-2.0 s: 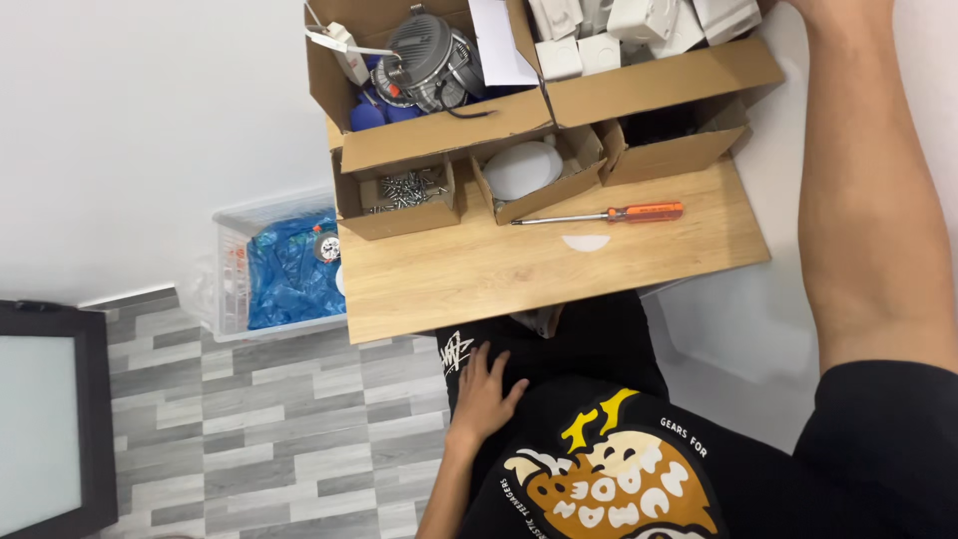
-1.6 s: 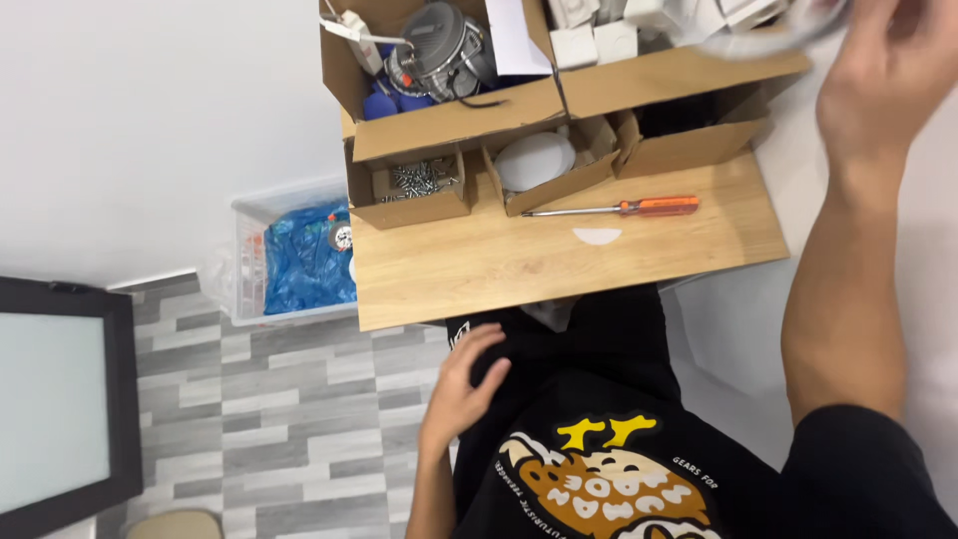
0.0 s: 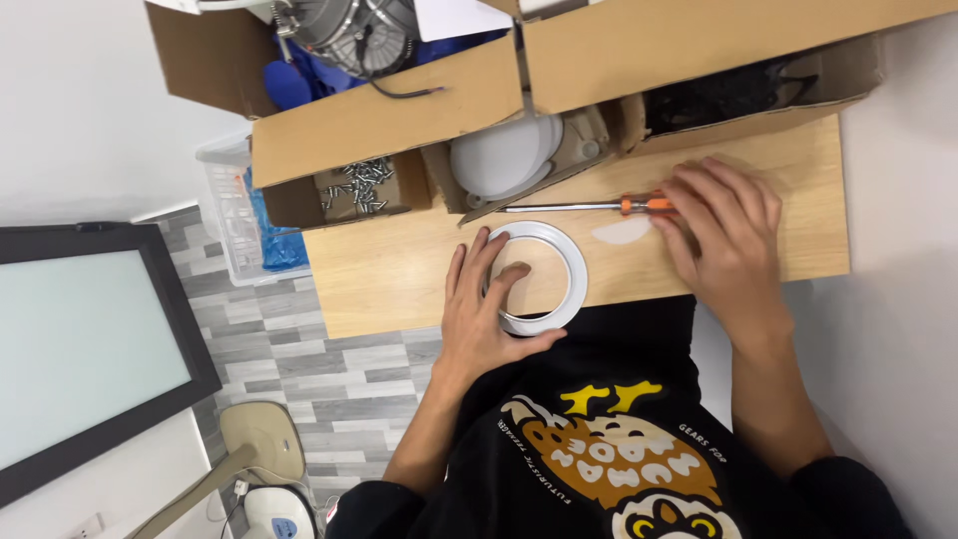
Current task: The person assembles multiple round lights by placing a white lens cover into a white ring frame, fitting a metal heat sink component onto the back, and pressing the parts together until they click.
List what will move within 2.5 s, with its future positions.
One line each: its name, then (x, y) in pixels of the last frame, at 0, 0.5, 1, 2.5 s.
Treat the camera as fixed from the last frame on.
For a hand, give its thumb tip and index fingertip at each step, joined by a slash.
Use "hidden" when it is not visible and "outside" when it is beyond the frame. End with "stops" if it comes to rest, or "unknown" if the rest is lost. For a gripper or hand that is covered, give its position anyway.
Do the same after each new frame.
white ring frame: (534, 277) (544, 276) (522, 297) (522, 297)
white lens cover: (501, 156) (501, 156) (519, 137) (526, 275)
left hand: (565, 331)/(525, 273) (570, 338)/(529, 266) (521, 153)/(495, 150) (545, 346)/(505, 238)
right hand: (657, 207)/(662, 188) (688, 192)/(690, 177) (685, 197)/(688, 177) (683, 199)/(686, 181)

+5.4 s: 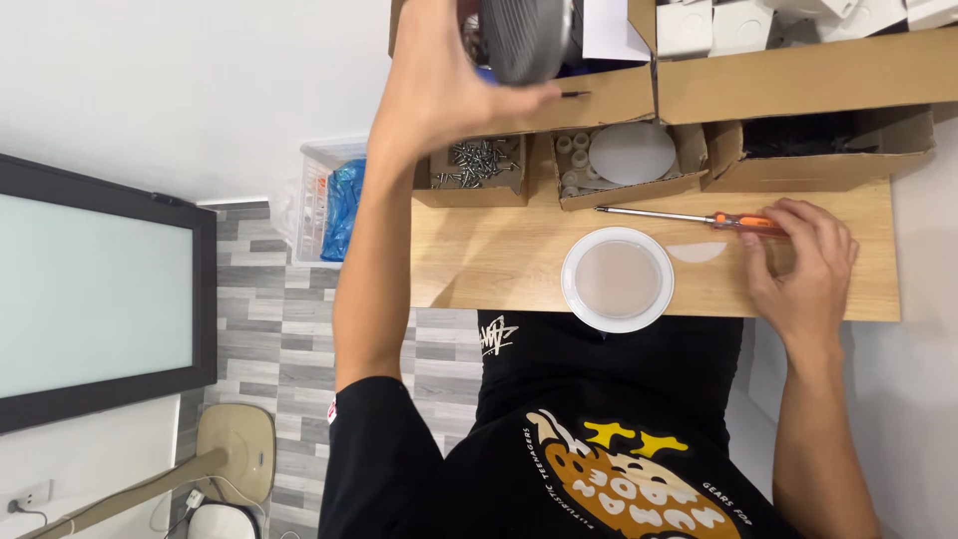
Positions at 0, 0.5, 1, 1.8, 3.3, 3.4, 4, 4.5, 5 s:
grey metal heat sink: hidden (489, 305) (486, 401) (608, 277) (616, 274) (616, 274) (617, 277) stops
right hand: (752, 233)/(765, 213) (769, 238)/(776, 214) (737, 323)/(725, 278) (650, 284)/(649, 237) (637, 280)/(639, 248) stops

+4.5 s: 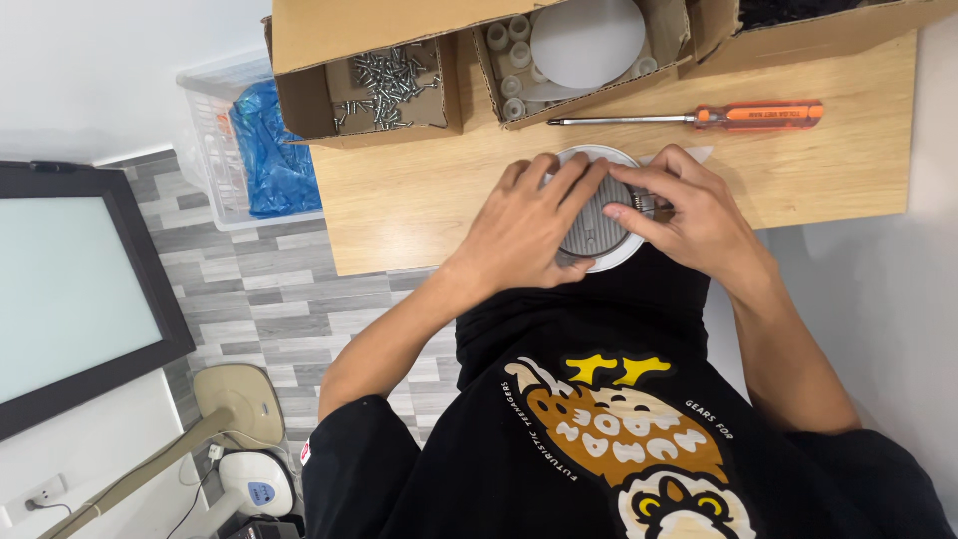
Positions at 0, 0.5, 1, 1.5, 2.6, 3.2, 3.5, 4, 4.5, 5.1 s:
white ring frame: (596, 208) (595, 208) (592, 204) (629, 239) (622, 317) (623, 337) (549, 355) (220, 318) (105, 155) (256, 119)
white lens cover: hidden hidden hidden hidden hidden hidden hidden (221, 321) (97, 154) (255, 119)
grey metal heat sink: (591, 211) (594, 213) (594, 208) (596, 239) (585, 336) (579, 376) (500, 392) hidden hidden (273, 121)
left hand: (585, 263)/(600, 167) (592, 263)/(601, 164) (632, 239)/(619, 155) (629, 281)/(631, 197) (586, 380)/(588, 282) (607, 455)/(575, 322) (568, 442)/(469, 324) (204, 402)/(174, 356) (75, 182)/(71, 141) (255, 130)/(257, 128)
right hand: (611, 212)/(613, 174) (612, 211)/(613, 175) (612, 212)/(628, 162) (680, 289)/(692, 169) (614, 383)/(635, 234) (618, 444)/(611, 273) (550, 453)/(511, 286) (557, 260)/(563, 178) (565, 229)/(579, 176) (558, 232)/(572, 189)

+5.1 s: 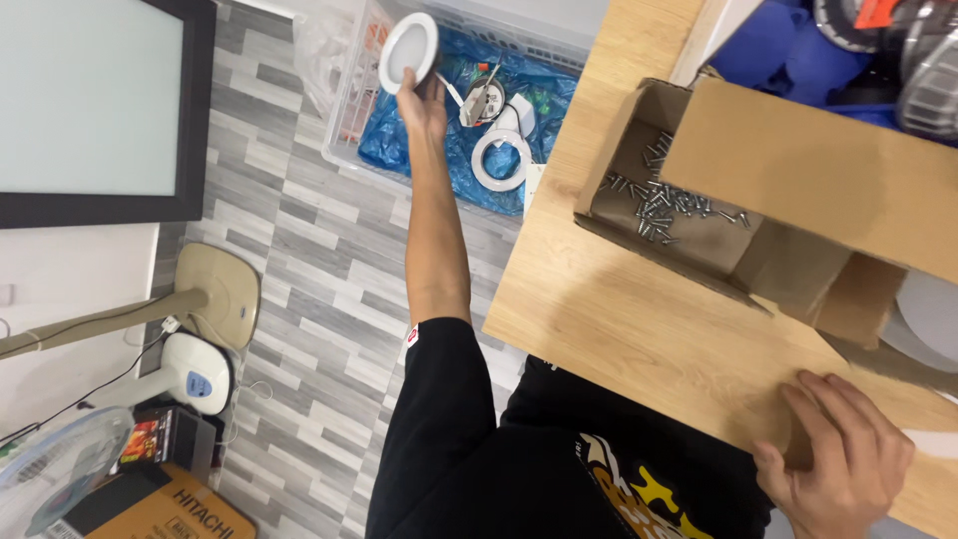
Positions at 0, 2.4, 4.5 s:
white ring frame: (407, 52) (427, 92) (427, 92)
white lens cover: (407, 52) (427, 92) (427, 92)
left hand: (407, 68)/(404, 63) (751, 454)/(758, 451) (803, 517)/(835, 426)

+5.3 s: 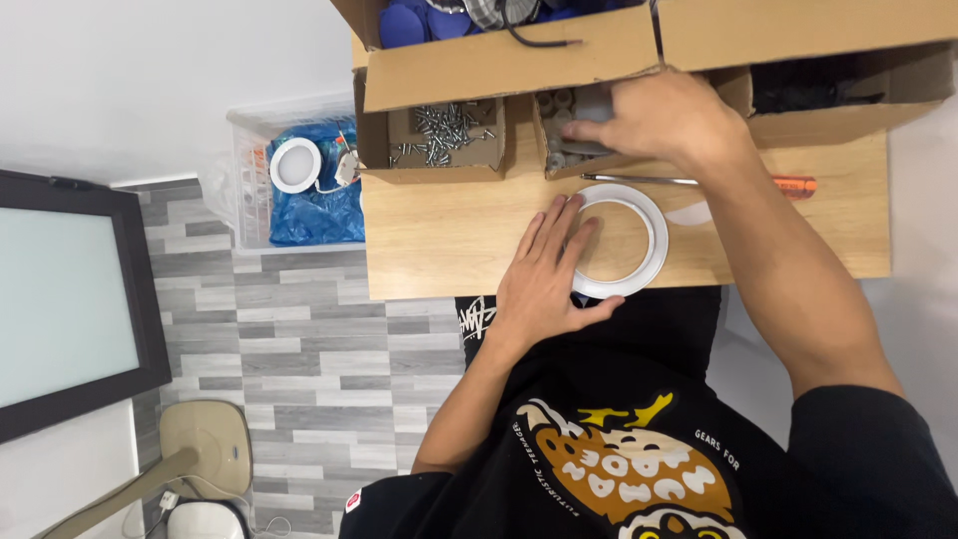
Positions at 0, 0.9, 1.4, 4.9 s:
white lens cover: (596, 108) (661, 177) (621, 236) (606, 249)
left hand: (624, 300)/(595, 222) (607, 296)/(560, 216) (637, 285)/(615, 207) (506, 12)/outside
right hand: (559, 126)/(641, 142) (730, 161)/(720, 144) (661, 220)/(653, 200) (703, 206)/(689, 199)

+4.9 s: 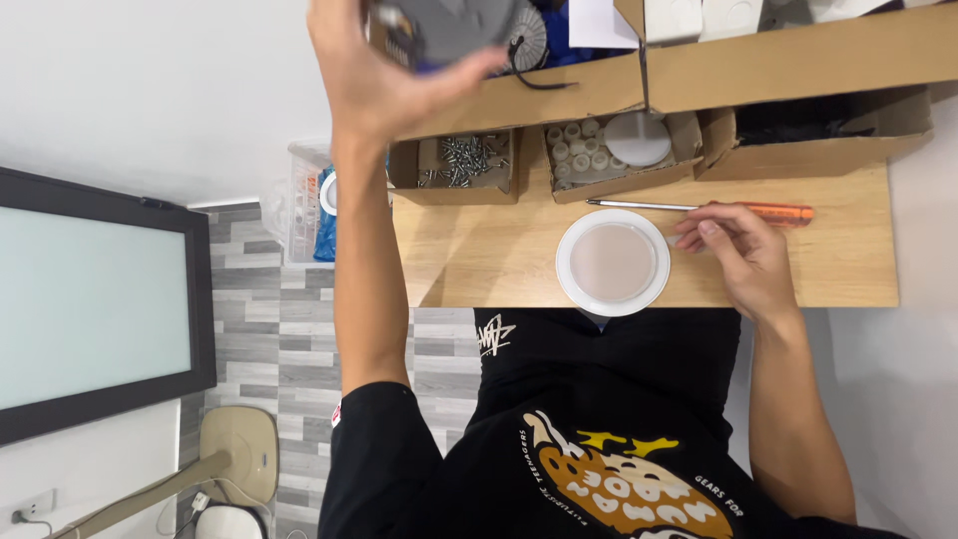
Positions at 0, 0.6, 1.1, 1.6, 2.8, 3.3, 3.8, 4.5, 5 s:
white ring frame: (612, 262) (612, 262) (614, 255) (616, 256) (614, 256) (619, 257) (619, 253) (648, 275) (622, 301)
grey metal heat sink: (445, 24) (620, 265) (611, 258) (613, 258) (610, 257) (618, 261) (620, 261) (616, 277) (596, 299)
left hand: (505, 47)/outside (626, 323)/(632, 214) (605, 306)/(608, 215) (602, 303)/(607, 223) (598, 298)/(603, 226) (624, 305)/(643, 224) (636, 295)/(646, 219) (637, 308)/(637, 224) (591, 319)/(614, 242)
right hand: (704, 223)/(692, 217) (631, 266)/(645, 223) (637, 254)/(642, 227) (636, 257)/(640, 232) (631, 258)/(636, 235) (632, 262)/(639, 241) (633, 261)/(642, 234) (623, 358)/(676, 217) (590, 381)/(655, 235)

